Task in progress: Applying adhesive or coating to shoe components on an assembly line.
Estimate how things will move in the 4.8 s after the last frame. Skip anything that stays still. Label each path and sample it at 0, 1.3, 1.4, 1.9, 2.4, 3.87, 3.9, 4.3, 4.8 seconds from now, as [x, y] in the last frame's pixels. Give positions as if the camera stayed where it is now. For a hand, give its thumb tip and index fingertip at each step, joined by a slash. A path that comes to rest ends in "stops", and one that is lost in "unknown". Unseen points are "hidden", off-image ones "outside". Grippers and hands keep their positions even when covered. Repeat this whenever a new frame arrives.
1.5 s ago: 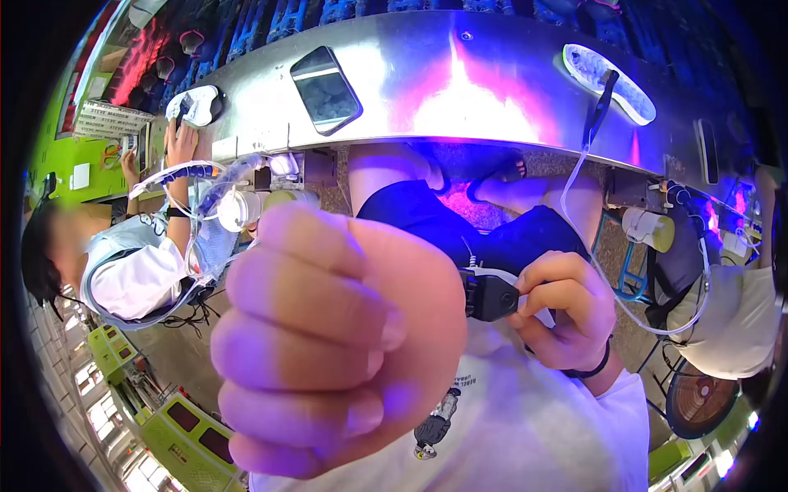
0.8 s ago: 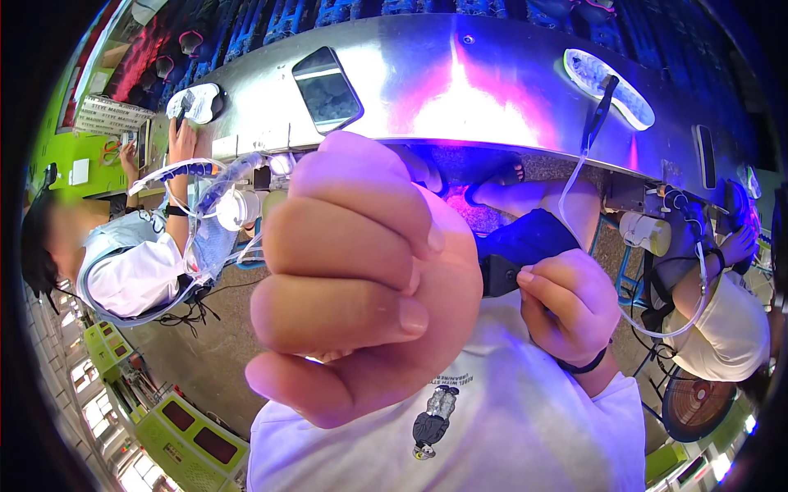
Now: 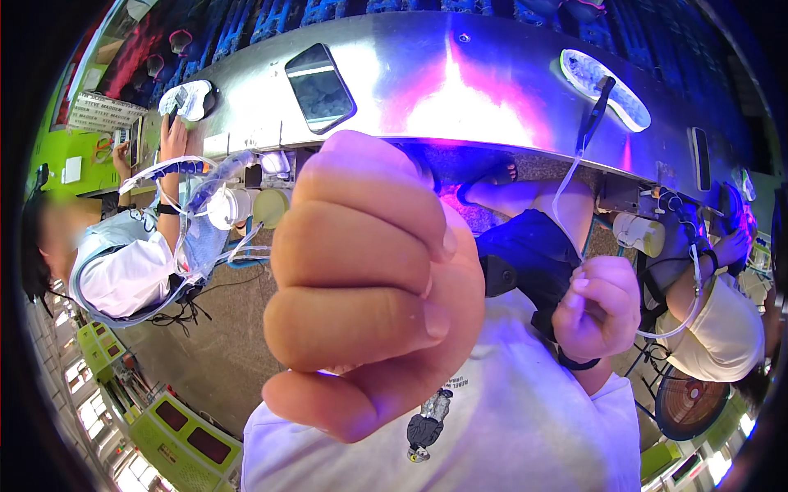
black adhesive brush with hose: [596, 112] [596, 112] [596, 112] [596, 112] [596, 112] [596, 112] [596, 112] [596, 112] [625, 172]
left hand: [283, 419]/[440, 336] [330, 430]/[484, 291] [330, 429]/[484, 279] [344, 233]/[430, 187] [437, 128]/[472, 151] [474, 72]/[445, 53] [466, 77]/[434, 52] [480, 83]/[448, 53] [477, 82]/[445, 54]
right hand: [567, 282]/[575, 279] [515, 265]/[518, 259] [514, 264]/[517, 258] [600, 252]/[586, 264] [560, 243]/[570, 245] [618, 191]/[614, 204] [616, 175]/[613, 191] [600, 125]/[620, 110] [585, 126]/[611, 106]

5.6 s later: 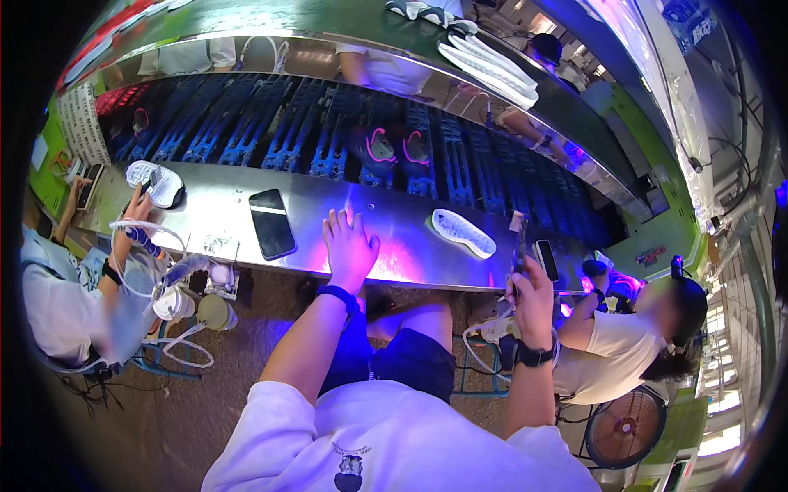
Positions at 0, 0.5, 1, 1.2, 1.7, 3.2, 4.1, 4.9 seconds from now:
black adhesive brush with hose: [520, 252] [517, 256] [505, 244] [512, 250] [501, 245] [430, 236] [426, 266] [458, 290]
dark shoe upper with pink trim: [416, 153] [416, 153] [414, 148] [396, 151] [410, 214] [376, 283] [377, 286] [401, 275]
left hand: [372, 236]/[355, 214] [367, 246]/[358, 221] [409, 152]/[398, 133] [404, 147]/[387, 130] [377, 225]/[391, 194] [386, 339]/[383, 299] [379, 340]/[389, 311] [402, 327]/[410, 287]
right hand: [512, 274]/[512, 256] [486, 298]/[493, 280] [469, 285]/[470, 273] [477, 295]/[479, 281] [470, 289]/[471, 277] [428, 275]/[427, 261] [422, 306]/[422, 292] [442, 330]/[438, 317]

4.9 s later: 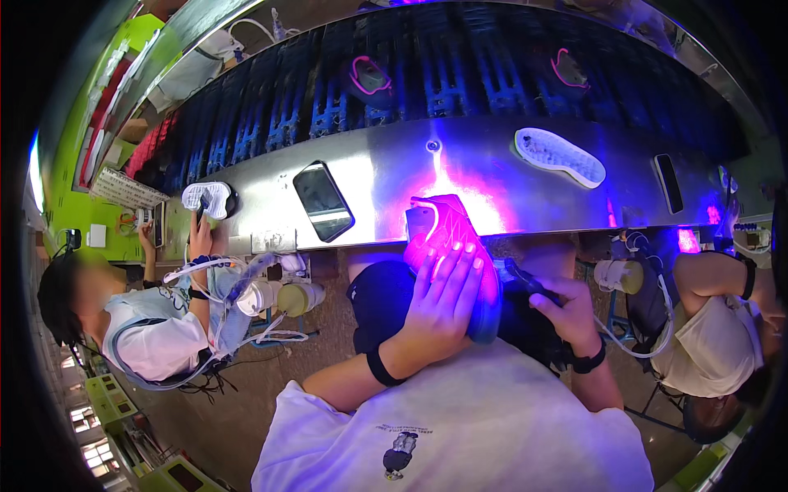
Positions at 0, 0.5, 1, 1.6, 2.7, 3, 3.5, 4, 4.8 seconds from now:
black adhesive brush with hose: [529, 283] [542, 277] [563, 290] [596, 256] [598, 208] [585, 172] [566, 172] [583, 182] [576, 198]
dark shoe upper with pink trim: [453, 261] [463, 256] [482, 245] [508, 212] [497, 184] [489, 162] [486, 181] [518, 221] [534, 227]
left hand: [474, 308]/[478, 262] [501, 305]/[487, 246] [524, 282]/[503, 215] [552, 243]/[518, 174] [552, 207]/[507, 142] [538, 188]/[494, 124] [479, 240]/[462, 157] [509, 280]/[502, 184] [538, 252]/[522, 199]
right hand: [532, 299]/[529, 282] [541, 295]/[537, 277] [557, 307]/[555, 287] [594, 274]/[602, 253] [600, 230]/[602, 203] [582, 190]/[585, 164] [571, 196]/[571, 174] [590, 211]/[591, 183] [587, 220]/[584, 199]

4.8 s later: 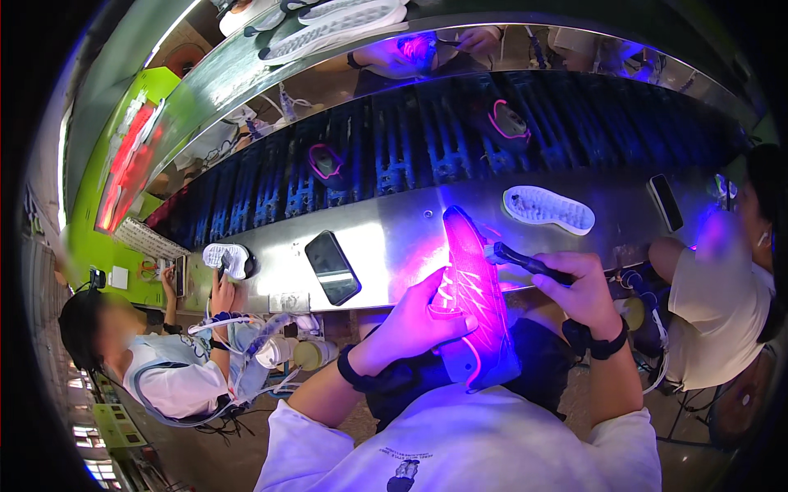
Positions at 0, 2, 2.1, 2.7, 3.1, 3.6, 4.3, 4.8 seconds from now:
black adhesive brush with hose: [523, 262] [583, 308] [584, 307] [567, 283] [542, 270] [542, 265] [527, 263] [573, 223]
dark shoe upper with pink trim: [474, 299] [499, 294] [499, 294] [496, 295] [488, 291] [490, 283] [471, 260] [421, 253]
left hand: [473, 325]/[466, 270] [479, 275]/[479, 270] [476, 275]/[480, 272] [448, 279]/[489, 302] [443, 288]/[487, 314] [457, 294]/[488, 311] [465, 285]/[449, 216] [418, 247]/[398, 208]
right hand: [536, 283]/[532, 262] [592, 325]/[591, 301] [594, 324]/[592, 299] [590, 296]/[580, 267] [569, 281]/[557, 254] [552, 281]/[545, 256] [528, 284]/[529, 262] [567, 252]/[568, 232]

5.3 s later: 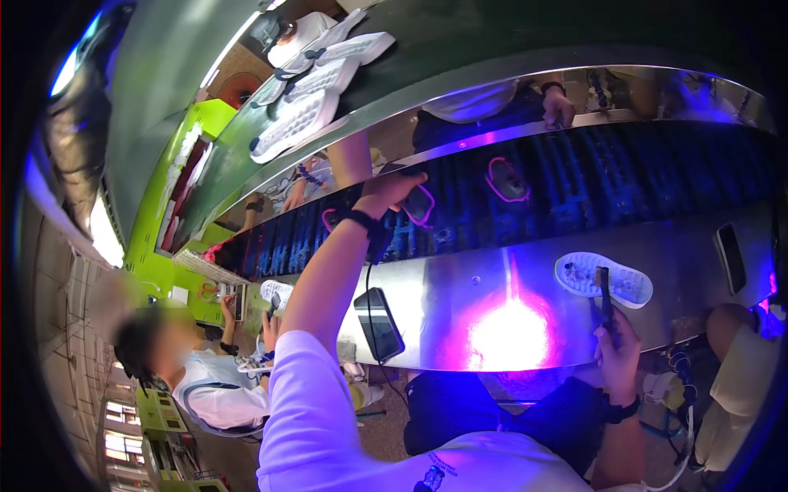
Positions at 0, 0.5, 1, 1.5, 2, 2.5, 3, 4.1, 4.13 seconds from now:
black adhesive brush with hose: [606, 301] [607, 299] [615, 295] [615, 295] [617, 280] [608, 311] [627, 317] stops
left hand: [427, 180]/[405, 182] [427, 180]/[401, 172] [483, 318]/[463, 292] [489, 314]/[469, 290] unknown
right hand: [600, 330]/[606, 305] [602, 333]/[610, 304] [614, 319]/[627, 296] [622, 312]/[630, 289] [626, 298]/[634, 279] [622, 345]/[629, 330] [563, 389]/[579, 360] [508, 334]/[523, 285] [509, 334]/[524, 285]

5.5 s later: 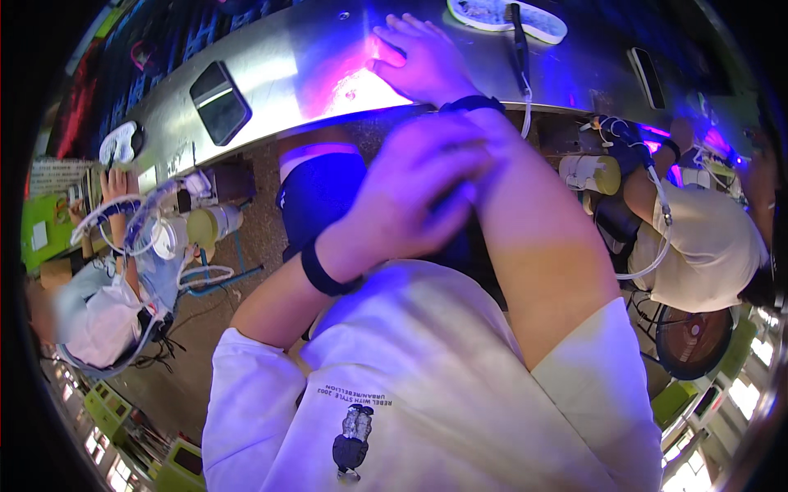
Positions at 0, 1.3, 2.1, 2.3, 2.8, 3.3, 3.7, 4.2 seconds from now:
left hand: [458, 184]/[489, 147] [511, 286]/[523, 249] [500, 292]/[509, 272] [498, 291]/[505, 272] [504, 288]/[507, 256] [500, 291]/[507, 273] [502, 281]/[510, 239] [504, 281]/[511, 252]

